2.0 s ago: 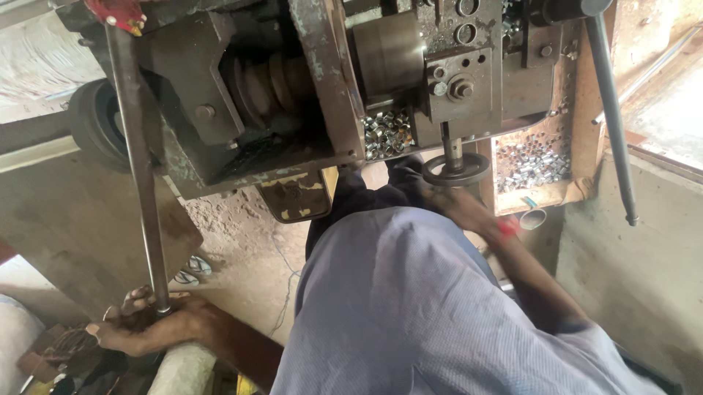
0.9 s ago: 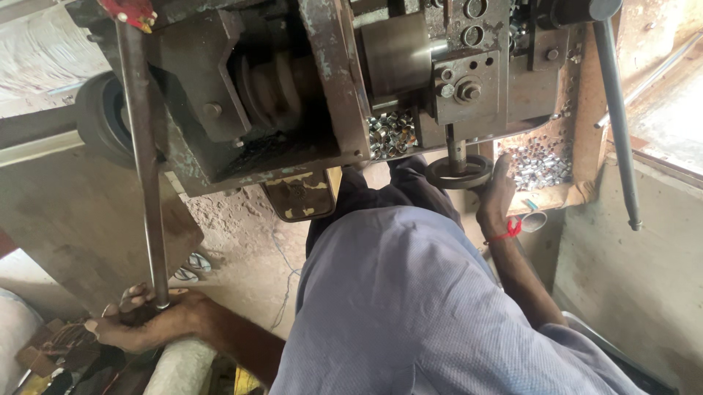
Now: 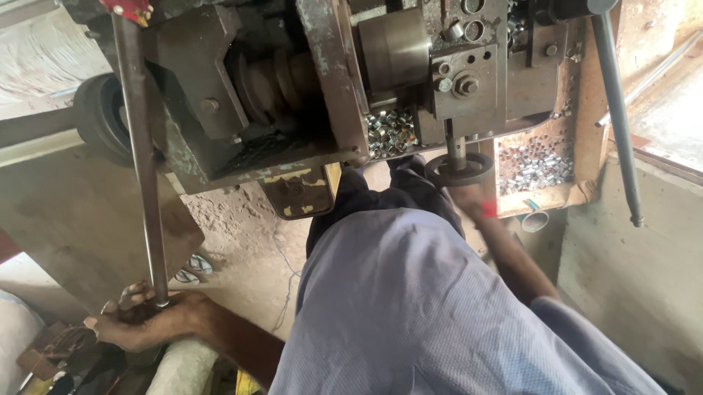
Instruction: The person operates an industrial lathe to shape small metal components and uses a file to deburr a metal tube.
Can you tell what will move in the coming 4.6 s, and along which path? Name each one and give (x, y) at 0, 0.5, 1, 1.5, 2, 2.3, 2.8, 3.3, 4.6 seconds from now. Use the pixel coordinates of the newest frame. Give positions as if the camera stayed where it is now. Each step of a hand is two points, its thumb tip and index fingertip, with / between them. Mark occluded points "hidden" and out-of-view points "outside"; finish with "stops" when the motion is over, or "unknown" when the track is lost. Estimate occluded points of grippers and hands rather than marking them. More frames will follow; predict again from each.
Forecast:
left hand: (88, 325)/(115, 306) (105, 326)/(129, 304) (86, 323)/(113, 304) (88, 322)/(119, 303) (90, 325)/(119, 305) (89, 325)/(113, 308) (102, 329)/(127, 307) (91, 325)/(114, 307) (88, 324)/(114, 307)
right hand: (446, 172)/(442, 171) (454, 174)/(454, 163) (452, 175)/(451, 167) (517, 152)/(480, 164) (489, 164)/(473, 174) (456, 169)/(456, 159) (457, 172)/(453, 164) (442, 177)/(440, 171) (471, 174)/(463, 176)

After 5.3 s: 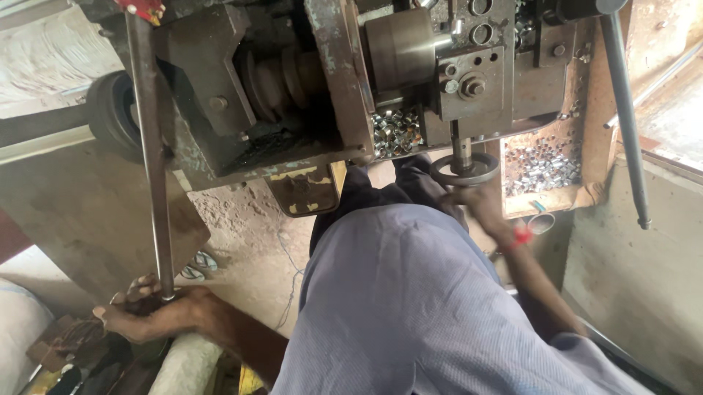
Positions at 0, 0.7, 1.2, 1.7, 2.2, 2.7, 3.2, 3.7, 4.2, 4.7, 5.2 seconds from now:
long steel lever: (154, 157) (155, 159) (152, 161) (171, 155) (177, 149) (165, 156) (160, 158) (158, 157) (164, 156) (150, 154) (154, 154)
left hand: (94, 316)/(118, 303) (101, 318)/(127, 301) (101, 319)/(122, 305) (104, 307)/(131, 288) (121, 290)/(123, 287) (124, 311)/(104, 295) (100, 313)/(120, 295) (103, 310)/(120, 297) (154, 296)/(121, 313) (93, 313)/(121, 302) (99, 311)/(121, 299)
right hand: (449, 192)/(448, 183) (520, 154)/(484, 172) (478, 167)/(460, 182) (456, 186)/(451, 187) (449, 181)/(453, 171) (491, 172)/(469, 179) (525, 157)/(486, 173) (447, 171)/(447, 168) (455, 173)/(451, 162) (456, 174)/(456, 170) (522, 157)/(483, 173)

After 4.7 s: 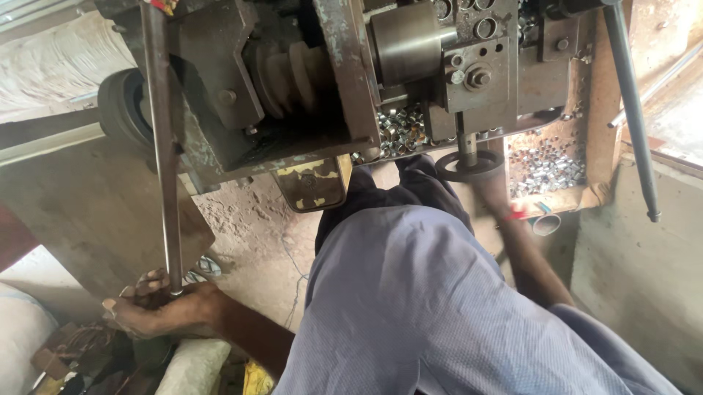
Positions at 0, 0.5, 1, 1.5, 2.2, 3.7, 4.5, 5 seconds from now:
right hand: (464, 172)/(464, 168) (530, 152)/(492, 170) (497, 161)/(476, 179) (463, 187)/(454, 186) (468, 169)/(465, 173) (467, 189)/(465, 184) (454, 181)/(450, 182) (525, 152)/(488, 163)

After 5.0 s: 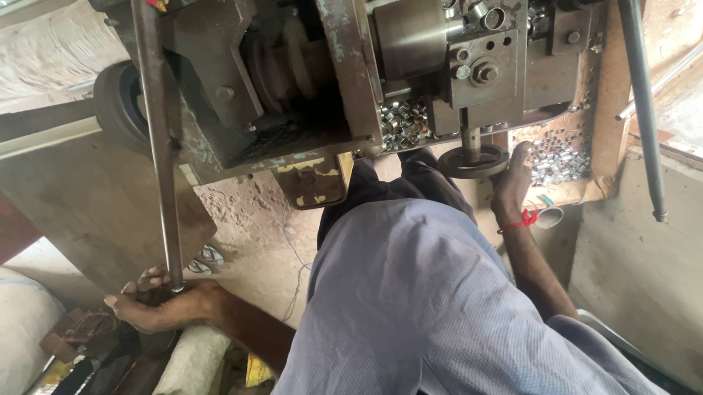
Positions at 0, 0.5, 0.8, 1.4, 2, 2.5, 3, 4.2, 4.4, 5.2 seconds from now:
right hand: (530, 146)/(491, 157) (485, 163)/(466, 179) (483, 165)/(474, 163) (439, 174)/(443, 172) (511, 157)/(484, 160) (532, 146)/(493, 160) (456, 163)/(453, 162) (475, 173)/(465, 180) (529, 152)/(491, 161) (469, 158)/(467, 152)

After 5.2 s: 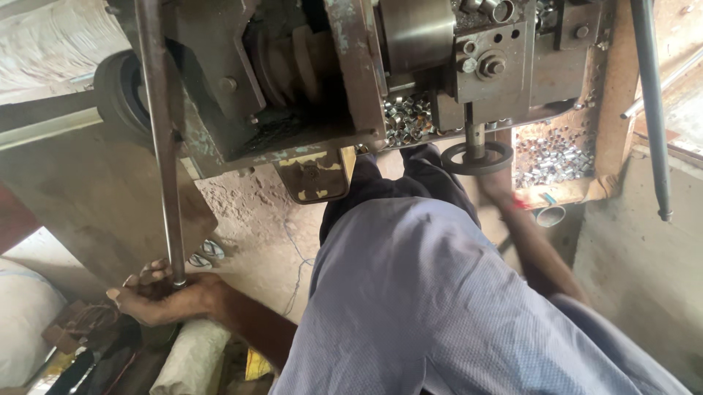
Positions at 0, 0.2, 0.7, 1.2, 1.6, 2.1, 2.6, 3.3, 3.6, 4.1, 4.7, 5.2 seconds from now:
left hand: (112, 297)/(137, 284) (117, 302)/(136, 283) (113, 301)/(135, 287) (109, 302)/(134, 289) (110, 302)/(134, 291) (113, 300)/(134, 286) (123, 306)/(141, 286) (108, 305)/(131, 290) stops
right hand: (473, 154)/(471, 147) (469, 181)/(463, 185) (451, 177)/(452, 167) (499, 158)/(478, 160) (535, 144)/(495, 157) (447, 175)/(449, 168) (449, 168)/(453, 163) (457, 174)/(451, 173) (529, 149)/(492, 155) (535, 144)/(499, 170) (481, 180)/(472, 182) (448, 175)/(455, 163)

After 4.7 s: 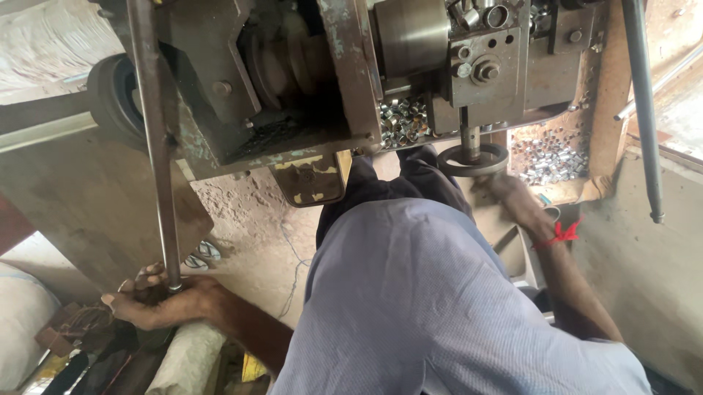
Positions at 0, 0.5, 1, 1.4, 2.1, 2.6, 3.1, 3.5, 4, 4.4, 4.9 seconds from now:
right hand: (477, 179)/(469, 182) (445, 174)/(452, 162) (466, 168)/(465, 167) (533, 146)/(492, 155) (475, 162)/(469, 166) (458, 167)/(457, 160) (450, 171)/(453, 161) (534, 146)/(495, 158) (521, 149)/(492, 168) (485, 165)/(479, 163) (457, 168)/(456, 160)

